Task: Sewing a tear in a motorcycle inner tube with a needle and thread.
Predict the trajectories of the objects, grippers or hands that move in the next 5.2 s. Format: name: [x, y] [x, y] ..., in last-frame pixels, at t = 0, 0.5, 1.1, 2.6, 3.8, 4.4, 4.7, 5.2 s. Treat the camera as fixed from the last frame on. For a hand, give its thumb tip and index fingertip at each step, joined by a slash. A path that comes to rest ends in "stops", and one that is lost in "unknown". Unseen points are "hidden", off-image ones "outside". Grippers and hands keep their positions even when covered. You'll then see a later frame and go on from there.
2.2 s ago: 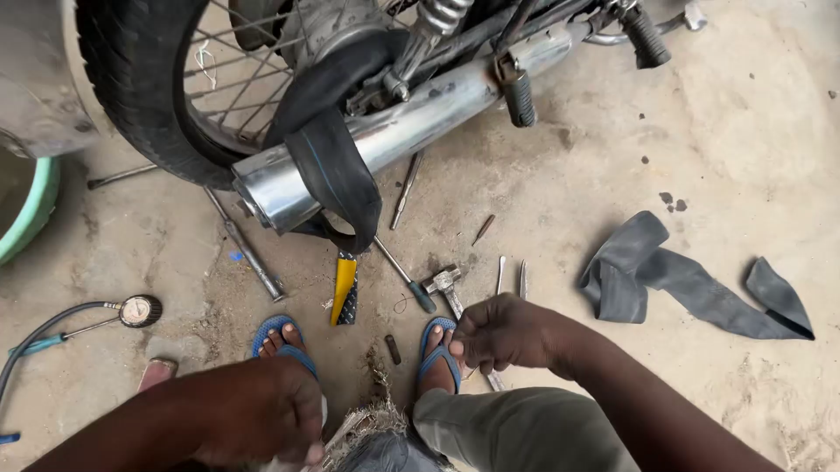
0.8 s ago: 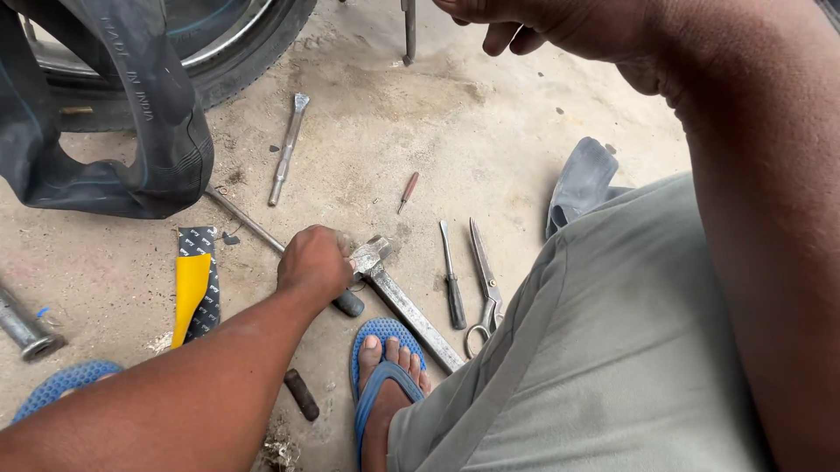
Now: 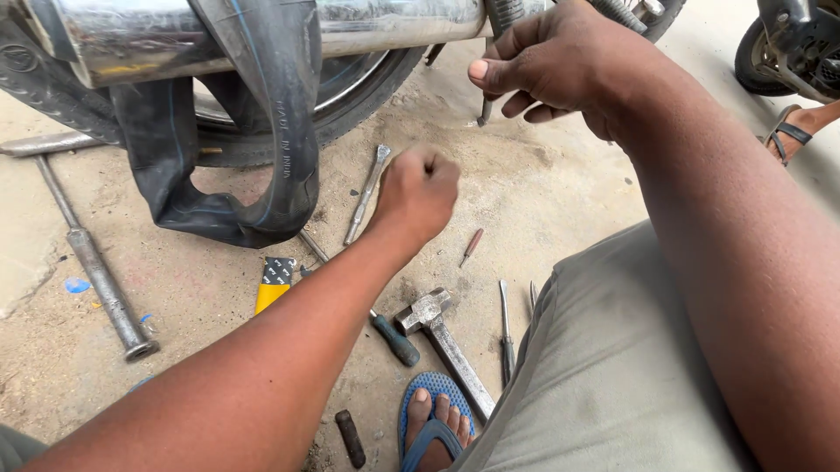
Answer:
black rubber inner tube: [282, 125] [368, 115] [495, 196] [423, 193] [426, 202] [431, 207] [446, 203] [449, 206]
sewing needle with black thread: hidden hidden hidden [601, 127] [434, 221] [440, 222] stops
left hand: [447, 169]/[445, 180] [492, 46]/[474, 73] [560, 244]/[514, 192] [430, 264]/[393, 191] [408, 232]/[398, 206] [415, 229]/[405, 220] [409, 219]/[418, 215] [416, 211]/[418, 216]
right hand: [469, 69]/[484, 77] [538, 51]/[535, 61] [588, 63]/[579, 67] [605, 140]/[602, 133] [443, 241]/[440, 239] stops

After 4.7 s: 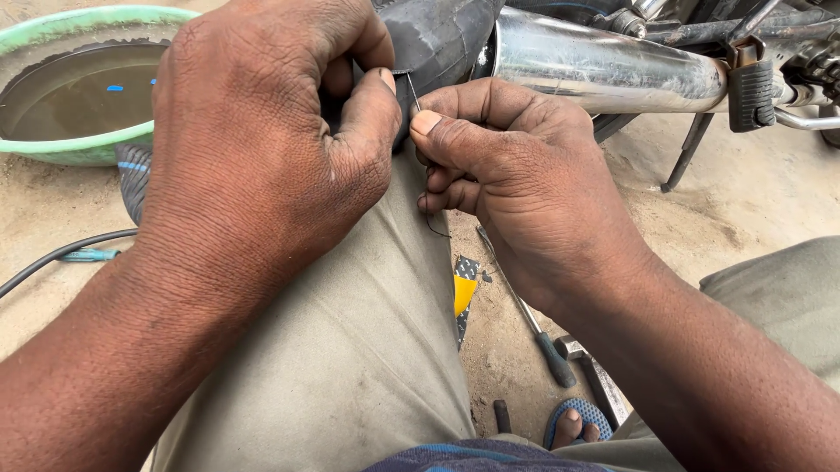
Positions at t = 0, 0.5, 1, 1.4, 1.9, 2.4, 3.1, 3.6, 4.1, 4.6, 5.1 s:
black rubber inner tube: [420, 46] [423, 55] [428, 43] [443, 45] [442, 69] [409, 118] [432, 120] [448, 132] [447, 141] [439, 152] [424, 163]
sewing needle with black thread: [413, 93] [410, 100] [415, 89] [421, 71] [427, 80] [446, 86] hidden hidden [470, 137] [459, 147] [443, 153]
left hand: [357, 87]/[372, 77] [366, 76]/[370, 88] [367, 73]/[376, 73] [383, 88]/[390, 91] [390, 95]/[390, 97] [417, 150]/[404, 84] [421, 175]/[413, 115] [420, 180]/[419, 136] [427, 179]/[422, 144] [421, 186]/[419, 157] [420, 186]/[417, 161]
right hand: [427, 122]/[412, 129] [421, 130]/[410, 137] [420, 118]/[409, 127] [429, 95]/[414, 110] [430, 111]/[461, 105] [437, 94]/[439, 97] unknown

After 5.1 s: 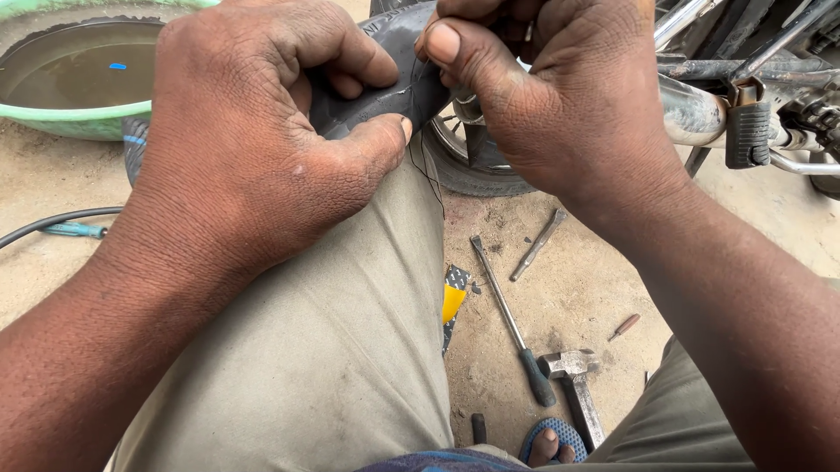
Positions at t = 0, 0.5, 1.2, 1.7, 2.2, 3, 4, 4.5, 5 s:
black rubber inner tube: [394, 85] [410, 91] [410, 100] [406, 122] [419, 77] [409, 67] [415, 79] [421, 84] [433, 65]
sewing needle with black thread: [420, 68] [414, 72] [417, 88] [419, 127] [422, 117] hidden [447, 205] hidden hidden
left hand: [391, 119]/[383, 82] [377, 120]/[371, 104] [376, 123]/[366, 113] [368, 118]/[356, 121] [372, 110]/[366, 114] [369, 106]/[362, 103] [376, 120]/[394, 74] [380, 125]/[403, 77] [405, 114]/[397, 75]
right hand: [442, 41]/[449, 46] [401, 25]/[417, 45] [405, 41]/[416, 60] [392, 90]/[405, 106] [406, 144]/[419, 166] outside/[603, 5] [463, 206]/[474, 233] outside/[741, 1] unknown

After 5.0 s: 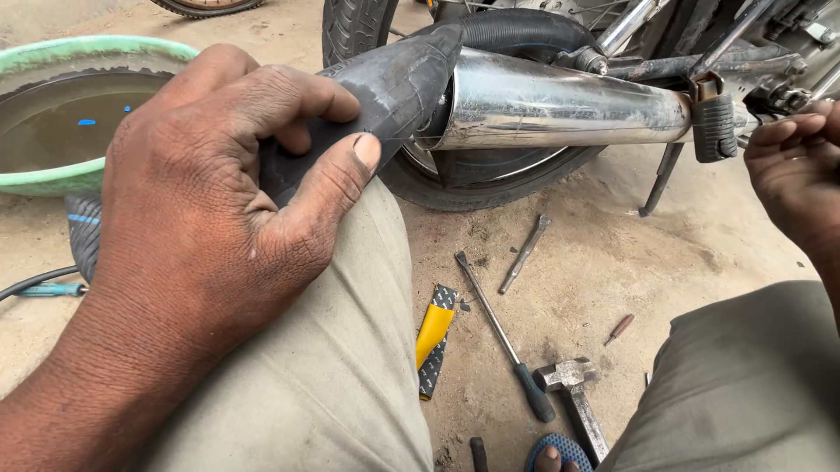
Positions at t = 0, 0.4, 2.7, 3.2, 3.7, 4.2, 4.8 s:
black rubber inner tube: [374, 102] [364, 108] [266, 139] [266, 139] [328, 118] [331, 108] [339, 107]
left hand: [352, 161]/[336, 124] [335, 141]/[316, 123] unknown

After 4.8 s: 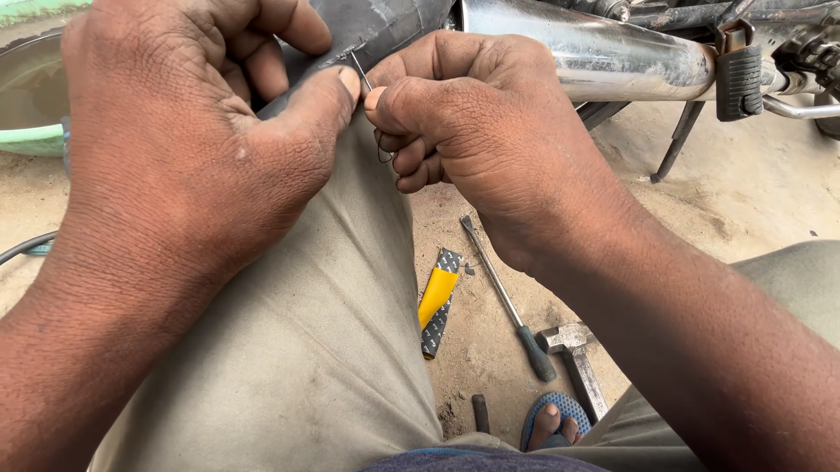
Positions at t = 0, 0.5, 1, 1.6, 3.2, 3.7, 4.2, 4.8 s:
black rubber inner tube: [352, 33] [356, 34] [367, 29] [377, 21] [344, 45] [360, 46] [347, 50] [346, 58]
sewing needle with black thread: [361, 71] [356, 75] [355, 73] [360, 60] hidden hidden [367, 29] [364, 32]
left hand: [321, 76]/[302, 64] [308, 67]/[308, 68] [301, 41]/[313, 76] [310, 41]/[320, 75] [332, 111]/[302, 47] [347, 109]/[319, 52] [330, 94]/[319, 67] [331, 91]/[315, 59]
right hand: [383, 100]/[369, 107] [376, 103]/[369, 116] [370, 95]/[367, 112] [369, 87]/[358, 101] unknown

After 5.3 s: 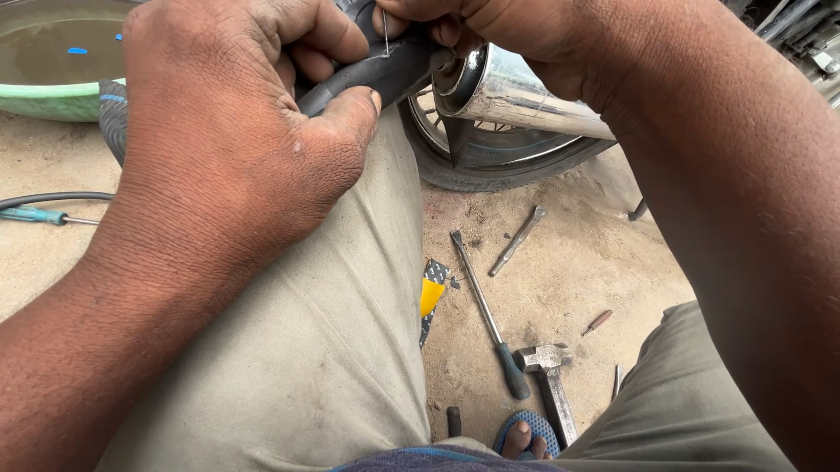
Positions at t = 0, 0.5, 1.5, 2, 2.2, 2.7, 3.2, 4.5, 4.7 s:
black rubber inner tube: [381, 66] [379, 71] [397, 56] [399, 49] [391, 44] [397, 51] [402, 44] stops
sewing needle with black thread: [386, 35] [383, 44] [429, 143] hidden hidden hidden [406, 78] stops
left hand: [349, 84]/[348, 68] [348, 89]/[353, 76] [363, 100]/[365, 21] [369, 98]/[322, 76] [357, 95]/[337, 28] [356, 89]/[351, 58] [348, 85]/[347, 66] [352, 83]/[355, 58] [350, 80]/[357, 55]
right hand: [383, 11]/[409, 33] [379, 9]/[396, 24] [435, 151]/[447, 173] unknown

